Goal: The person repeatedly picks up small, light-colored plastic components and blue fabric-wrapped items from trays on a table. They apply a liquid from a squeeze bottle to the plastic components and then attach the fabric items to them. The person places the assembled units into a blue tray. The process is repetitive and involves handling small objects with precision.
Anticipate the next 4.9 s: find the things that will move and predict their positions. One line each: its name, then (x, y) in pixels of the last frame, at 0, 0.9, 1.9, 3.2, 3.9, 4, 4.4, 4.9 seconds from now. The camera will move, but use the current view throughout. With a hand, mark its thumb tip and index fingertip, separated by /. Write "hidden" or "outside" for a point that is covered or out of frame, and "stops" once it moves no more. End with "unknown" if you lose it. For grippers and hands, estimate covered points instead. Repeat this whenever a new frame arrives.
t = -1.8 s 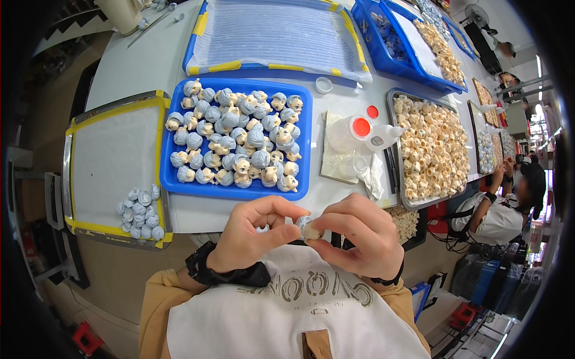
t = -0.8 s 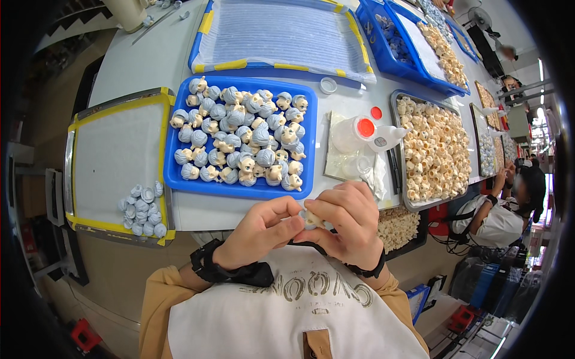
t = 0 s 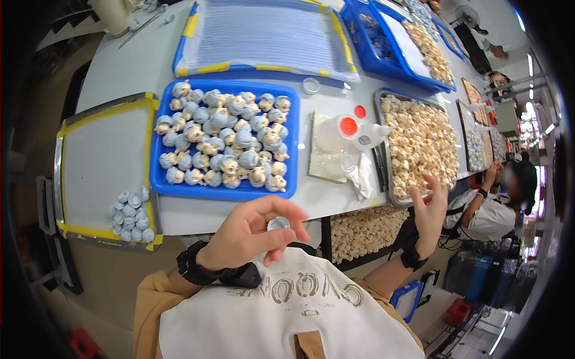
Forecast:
blue doll hair shell: (279, 226) hidden (296, 217) (294, 213) (293, 220) (292, 219) (294, 224) hidden
cream plastic doll head: hidden (296, 219) (362, 166) (334, 215) (302, 218) (301, 218) (303, 222) hidden
left hand: (292, 236)/(302, 217) (295, 239)/(310, 223) (293, 234)/(303, 202) (285, 226)/(291, 196) (285, 224)/(282, 179) (283, 220)/(280, 178) (285, 226)/(289, 184) (228, 162)/(215, 158)
right hand: (416, 189)/(426, 176) (303, 235)/(302, 219) (368, 175)/(370, 160) (334, 224)/(341, 203) (289, 235)/(298, 201) (287, 233)/(296, 202) (289, 239)/(296, 208) (282, 238)/(290, 185)

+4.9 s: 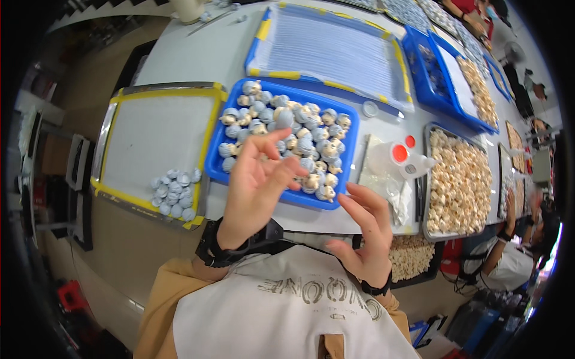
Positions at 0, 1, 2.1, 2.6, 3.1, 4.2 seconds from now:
handful of blue doll hair shells: (171, 203) (183, 203) (184, 207) (187, 210) (187, 209) (189, 216)
left hand: (293, 163)/(279, 156) (201, 203)/(174, 174) (202, 212)/(189, 198) (206, 214)/(193, 196) (203, 211)/(191, 198) (208, 218)/(196, 205)
right hand: (322, 243)/(343, 196) (329, 237)/(335, 209) (328, 231)/(332, 208) (324, 232)/(327, 210) (322, 235)/(323, 215) (315, 237)/(313, 221)

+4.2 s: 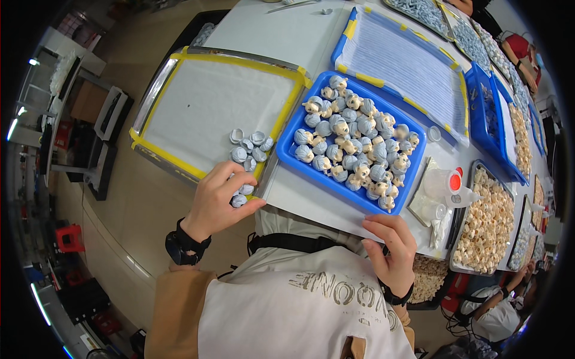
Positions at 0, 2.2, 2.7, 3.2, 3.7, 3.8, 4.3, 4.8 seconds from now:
white squeeze bottle: (461, 197) (461, 197) (461, 197) (463, 199) (452, 246) (453, 247) (453, 242) (454, 243)
handful of blue doll hair shells: (241, 195) (357, 207) (347, 209) (340, 205) stops
blue doll hair shell: hidden (372, 192) (363, 200) (352, 193) stops
left hand: (258, 201)/(250, 185) (360, 168)/(384, 189) (356, 176)/(373, 196) (344, 170)/(361, 186) (347, 171)/(362, 191) stops
right hand: (365, 241)/(369, 226) (468, 241)/(474, 235) (467, 238)/(474, 233) (458, 202)/(470, 197) (446, 250)/(456, 235) (445, 252)/(453, 235) (446, 247)/(458, 230) (447, 247)/(460, 232)

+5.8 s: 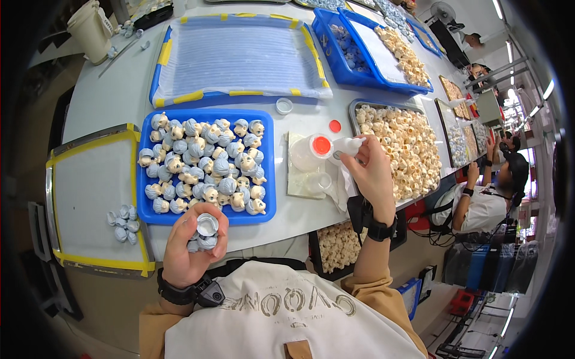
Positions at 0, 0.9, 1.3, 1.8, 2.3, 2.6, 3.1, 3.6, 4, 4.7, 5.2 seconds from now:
handful of blue doll hair shells: (202, 241) (213, 249) (214, 247) (221, 245) (244, 260) (252, 264) (256, 265) (233, 249) (234, 247) (238, 249) (241, 257)
blue doll hair shell: (207, 224) (227, 235) (231, 234) (244, 242) (269, 265) (274, 267) (281, 269) (264, 246) (263, 245) (269, 245) (269, 254)
cream plastic doll head: hidden hidden (394, 200) (393, 193) (278, 249) (271, 256) (292, 246) (330, 181) (330, 183) (308, 232) (278, 256)
left hand: (186, 214)/(216, 216) (208, 231)/(241, 220) (212, 233)/(243, 220) (237, 251)/(252, 231) (264, 271)/(272, 254) (278, 274)/(284, 259) (279, 276)/(287, 258) (262, 260)/(263, 232) (264, 260)/(262, 230) (271, 263)/(261, 232) (273, 270)/(267, 244)
right hand: (343, 157)/(355, 140) (385, 197)/(391, 191) (389, 202)/(392, 191) (390, 199)/(395, 188) (295, 254)/(292, 244) (281, 261)/(271, 246) (304, 245)/(300, 229) (334, 187)/(334, 172) (335, 190)/(338, 180) (302, 241)/(312, 221) (283, 269)/(279, 246)

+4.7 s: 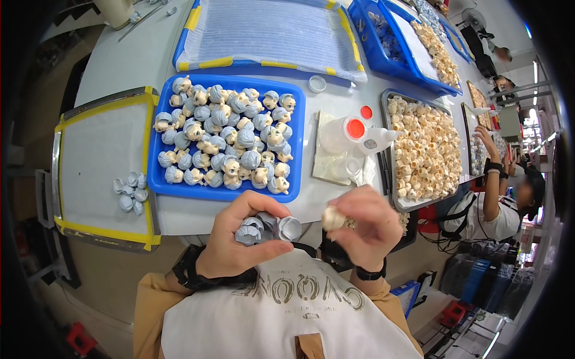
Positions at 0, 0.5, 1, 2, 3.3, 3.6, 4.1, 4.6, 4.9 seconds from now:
blue tray of assembled doll heads: (227, 137) (227, 137) (227, 137) (226, 140) (227, 160) stops
handful of blue doll hair shells: (254, 230) (257, 239) (249, 228) (200, 225) (239, 219) (241, 215) (252, 211) (276, 204) (287, 207)
cream plastic doll head: (333, 218) (298, 241) (289, 229) hidden hidden hidden hidden hidden hidden
left hand: (289, 249)/(282, 213) (290, 256)/(286, 227) (275, 231)/(273, 233) (214, 219)/(206, 181) (267, 237)/(268, 219) (278, 236)/(268, 212) (296, 231)/(281, 206) (330, 237)/(311, 198) (335, 228)/(319, 195)
right hand: (325, 228)/(340, 207) (301, 256)/(301, 231) (274, 242)/(284, 215) (274, 216)/(269, 200) (403, 197)/(410, 192) (408, 193)/(414, 185) (433, 219)/(429, 216) (289, 292)/(266, 256) (260, 294)/(248, 258)

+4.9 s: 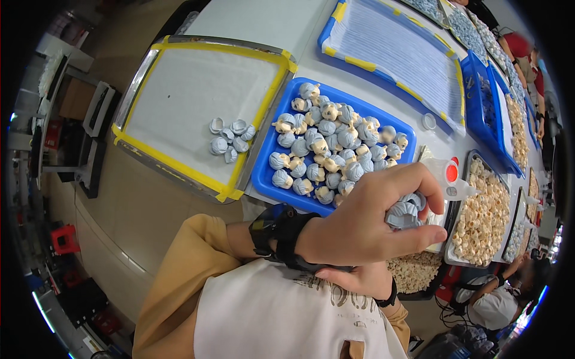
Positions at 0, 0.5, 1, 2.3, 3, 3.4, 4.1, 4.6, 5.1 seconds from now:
handful of blue doll hair shells: (405, 212) (404, 239) (388, 229) (386, 221) (371, 219) (353, 220) (353, 227) (353, 226) (334, 213)
cream plastic doll head: hidden hidden hidden (414, 254) (411, 253) (404, 253) (408, 236) (403, 244) hidden
left hand: (435, 241)/(436, 211) (433, 247)/(436, 226) (421, 234)/(428, 214) (405, 218)/(406, 224) (394, 220)/(396, 220) (377, 236)/(378, 227) (381, 244)/(373, 234) (379, 242)/(370, 231) (347, 217)/(342, 210)
right hand: (315, 285)/(318, 248) (327, 276)/(325, 254) (327, 268)/(329, 242) (383, 233)/(406, 215) (377, 236)/(403, 216) (363, 254)/(388, 225) (394, 241)/(409, 222) (381, 251)/(409, 238) (364, 251)/(379, 233)

